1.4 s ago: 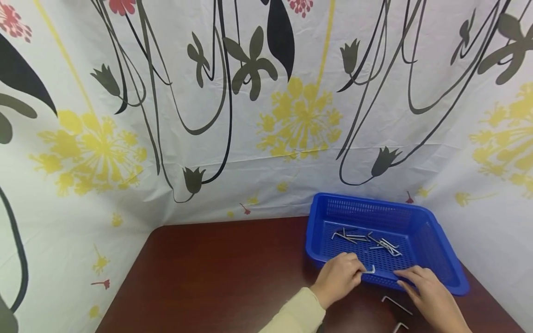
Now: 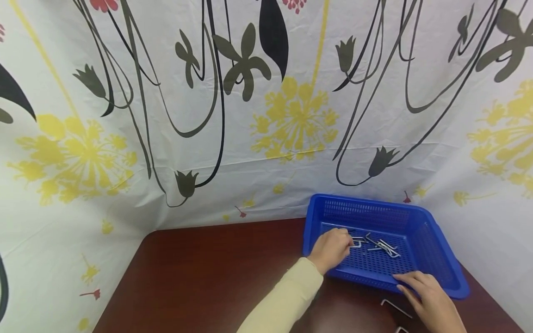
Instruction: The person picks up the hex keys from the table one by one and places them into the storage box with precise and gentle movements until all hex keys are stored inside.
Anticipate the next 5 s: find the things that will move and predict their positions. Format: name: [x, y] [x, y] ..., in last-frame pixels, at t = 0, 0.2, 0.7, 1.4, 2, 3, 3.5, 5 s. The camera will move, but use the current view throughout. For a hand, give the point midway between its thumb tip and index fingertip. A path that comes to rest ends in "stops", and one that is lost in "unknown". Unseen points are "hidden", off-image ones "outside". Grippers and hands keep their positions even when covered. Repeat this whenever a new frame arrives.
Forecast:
silver L-shaped hex key: [356, 246] [357, 243] [359, 233] [363, 224] [367, 218] [366, 220] [355, 231] [354, 234]
left hand: [355, 245] [355, 242] [358, 232] [363, 224] [368, 218] [365, 221] [353, 230] [349, 231]

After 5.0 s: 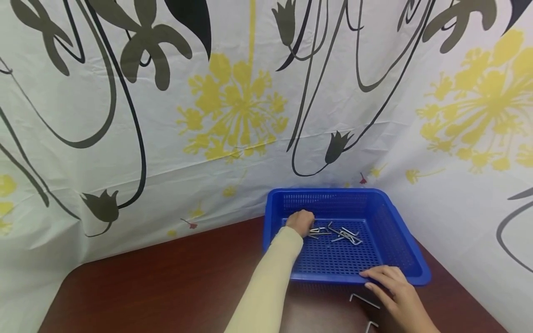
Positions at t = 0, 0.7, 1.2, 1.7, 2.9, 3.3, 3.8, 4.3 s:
left hand: [312, 227] [314, 217] [309, 216] [311, 219] [292, 263] [288, 272] stops
right hand: [369, 280] [370, 282] [369, 282] [376, 272] [378, 315] [377, 325] [378, 329] [382, 331]

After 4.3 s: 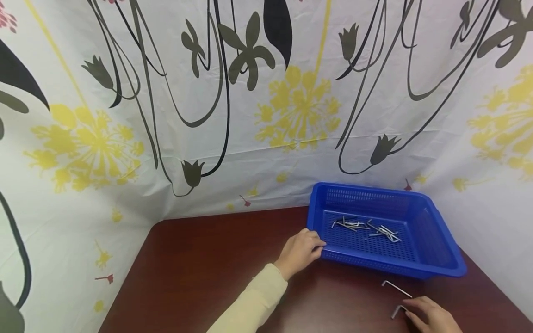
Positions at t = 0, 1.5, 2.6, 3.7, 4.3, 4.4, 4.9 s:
silver L-shaped hex key: [397, 310] [398, 311] [395, 267] [385, 224] [385, 212] [385, 212] [383, 207]
right hand: [411, 312] [407, 308] [406, 264] [394, 222] [395, 211] [395, 211] [393, 207]

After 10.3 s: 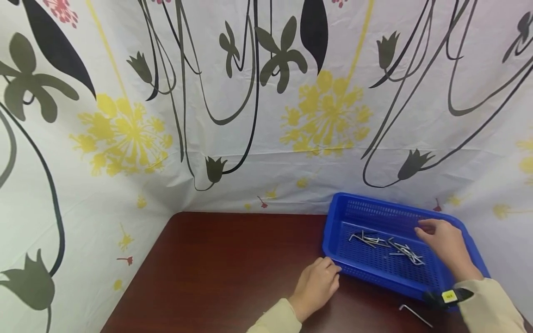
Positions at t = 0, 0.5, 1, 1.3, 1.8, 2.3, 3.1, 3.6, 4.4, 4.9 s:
long silver L-shaped hex key: [416, 314] [416, 314] [416, 314] [416, 314] [416, 314] [419, 313] [413, 319] [408, 321] [399, 313] [392, 297]
left hand: [344, 272] [362, 282] [377, 291] [385, 293] [402, 310] [412, 309] [408, 314] [403, 315] [393, 309] [386, 291]
right hand: [421, 228] [428, 250] [421, 269] [418, 278] [416, 283] [417, 282] [418, 283] [417, 283] stops

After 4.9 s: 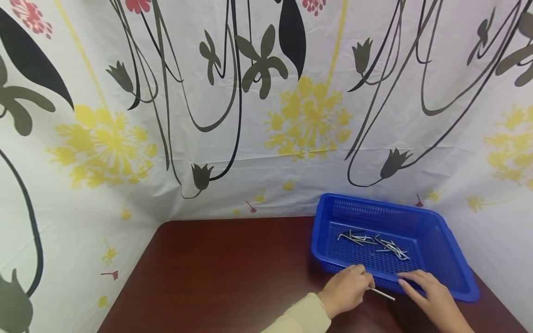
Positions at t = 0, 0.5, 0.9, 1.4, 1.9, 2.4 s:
long silver L-shaped hex key: [379, 292] [375, 267] [366, 250] [368, 236] [372, 226] [379, 221]
left hand: [373, 287] [370, 263] [363, 247] [363, 233] [369, 223] [376, 219]

